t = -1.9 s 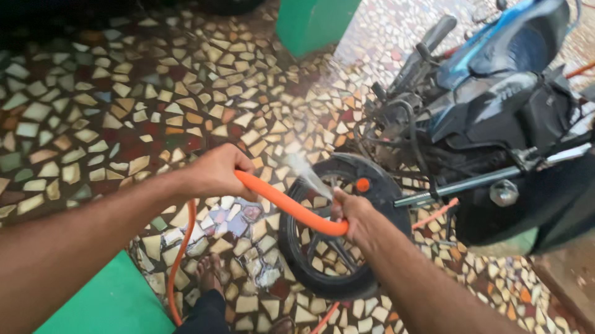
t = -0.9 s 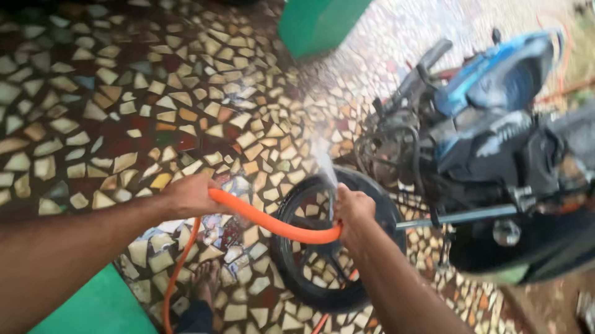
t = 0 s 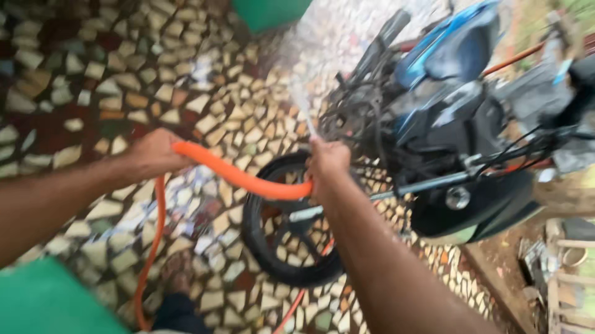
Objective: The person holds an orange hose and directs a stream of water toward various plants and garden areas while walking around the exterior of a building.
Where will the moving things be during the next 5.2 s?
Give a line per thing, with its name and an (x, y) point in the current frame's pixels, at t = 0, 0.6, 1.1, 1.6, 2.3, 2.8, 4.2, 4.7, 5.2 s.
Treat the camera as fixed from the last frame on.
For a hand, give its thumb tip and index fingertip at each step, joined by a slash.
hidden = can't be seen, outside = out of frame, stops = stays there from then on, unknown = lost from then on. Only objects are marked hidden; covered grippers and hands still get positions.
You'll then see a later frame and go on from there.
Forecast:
orange garden hose: (242, 180) (259, 199) (273, 295) outside outside outside (431, 318) (424, 321) (431, 314)
left hand: (201, 163)/(188, 170) (224, 196)/(226, 174) (243, 272)/(242, 249) outside/(325, 333) outside outside (437, 310)/(427, 290) (435, 316)/(425, 302) (437, 307)/(430, 295)
right hand: (313, 138)/(319, 149) (323, 139)/(328, 151) (318, 260)/(320, 276) outside outside outside (445, 320)/(444, 322) (424, 316)/(422, 320) (429, 301)/(427, 307)

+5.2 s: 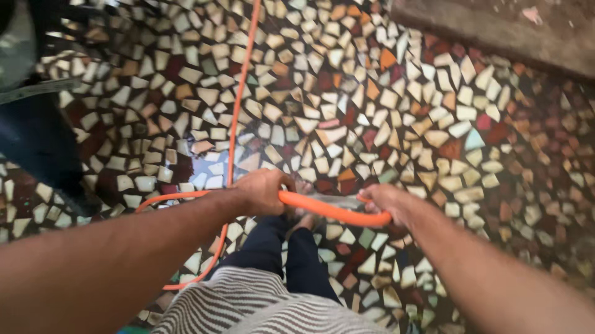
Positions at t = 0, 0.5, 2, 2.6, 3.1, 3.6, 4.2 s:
orange garden hose: (333, 212) (321, 211) (283, 187) (189, 54) outside outside outside
left hand: (290, 209)/(291, 193) (280, 209)/(281, 193) (225, 143)/(212, 133) (98, 14)/outside outside outside outside
right hand: (360, 192)/(358, 200) (359, 179)/(361, 182) (390, 118)/(382, 130) outside outside outside outside

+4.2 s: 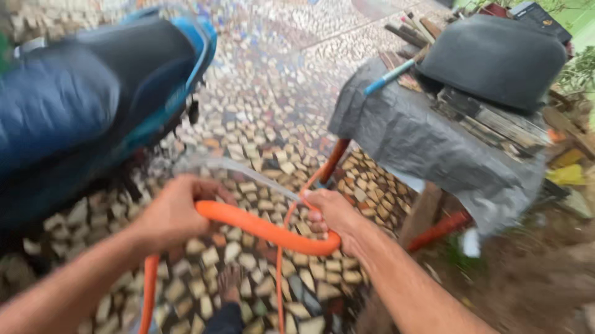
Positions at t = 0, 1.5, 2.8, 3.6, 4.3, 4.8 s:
orange garden hose: (268, 231) (292, 93) (288, 40) (280, 20) (249, 5) outside
left hand: (216, 225)/(232, 215) (281, 52)/(281, 51) (282, 29)/(278, 27) (272, 4)/(270, 2) outside outside
right hand: (309, 198)/(307, 206) (321, 104)/(322, 111) (285, 42)/(289, 44) (280, 20)/(282, 22) (249, 1)/(252, 5) outside

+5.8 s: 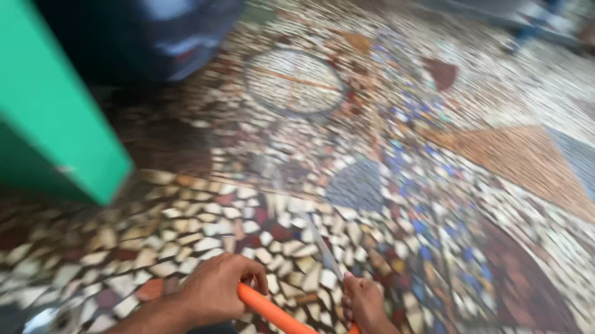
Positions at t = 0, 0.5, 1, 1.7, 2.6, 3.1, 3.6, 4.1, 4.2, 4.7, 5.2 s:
orange garden hose: (281, 319) (349, 293) (384, 324) outside outside outside outside outside outside outside outside
left hand: (246, 301)/(262, 289) (323, 247)/(337, 245) (364, 280)/(362, 265) outside outside outside outside outside outside outside outside
right hand: (347, 270)/(349, 290) (409, 312)/(402, 321) outside outside outside outside outside outside outside outside outside

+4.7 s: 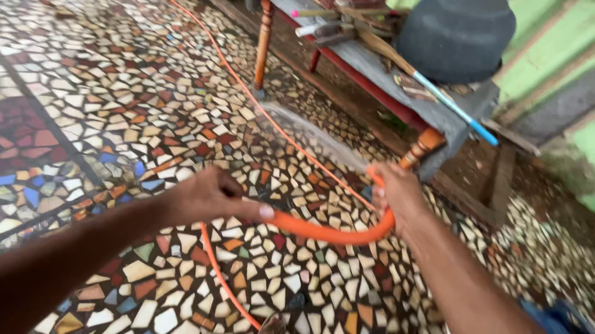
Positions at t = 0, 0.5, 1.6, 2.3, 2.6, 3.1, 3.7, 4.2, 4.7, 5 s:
orange garden hose: (333, 235) (336, 235) (336, 259) (349, 270) (351, 273) (348, 252) (359, 245) (389, 251) (397, 253) (405, 242)
left hand: (266, 217)/(237, 228) (263, 215)/(222, 229) (266, 229)/(225, 241) (279, 235)/(233, 237) (283, 239)/(235, 239) (283, 210)/(241, 215) (286, 211)/(253, 215) (331, 221)/(285, 223) (342, 214)/(290, 219) (348, 207)/(299, 208)
right hand: (376, 168)/(372, 170) (384, 169)/(379, 169) (388, 190)/(378, 189) (395, 209)/(384, 204) (403, 204)/(394, 200) (409, 205)/(398, 204) (435, 192)/(421, 194) (439, 192)/(423, 195) (444, 199)/(430, 197) (459, 187)/(445, 182)

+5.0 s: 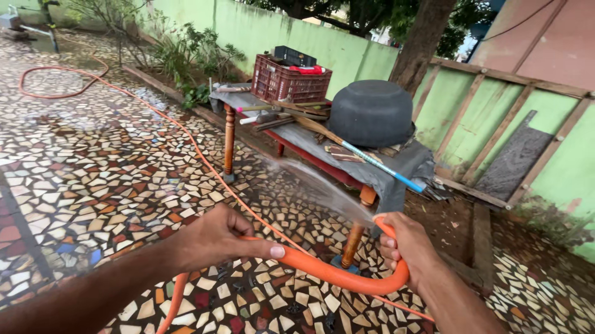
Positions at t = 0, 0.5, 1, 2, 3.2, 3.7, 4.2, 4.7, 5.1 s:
orange garden hose: (342, 278) (339, 273) (333, 266) (210, 238) (194, 151) (181, 123) (169, 103) (174, 133) (169, 130)
left hand: (273, 254)/(237, 263) (272, 245)/(236, 254) (267, 248)/(233, 258) (123, 214)/(110, 230) (142, 125)/(124, 142) (132, 96)/(121, 111) (125, 77)/(118, 91) (128, 97)/(115, 117) (128, 101)/(121, 121)
right hand: (388, 222)/(377, 220) (380, 217)/(368, 215) (371, 209)/(362, 212) (270, 192)/(265, 195) (231, 134)/(233, 139) (220, 111)/(217, 115) (204, 98)/(205, 99) (201, 146)/(202, 148) (186, 130)/(190, 131)

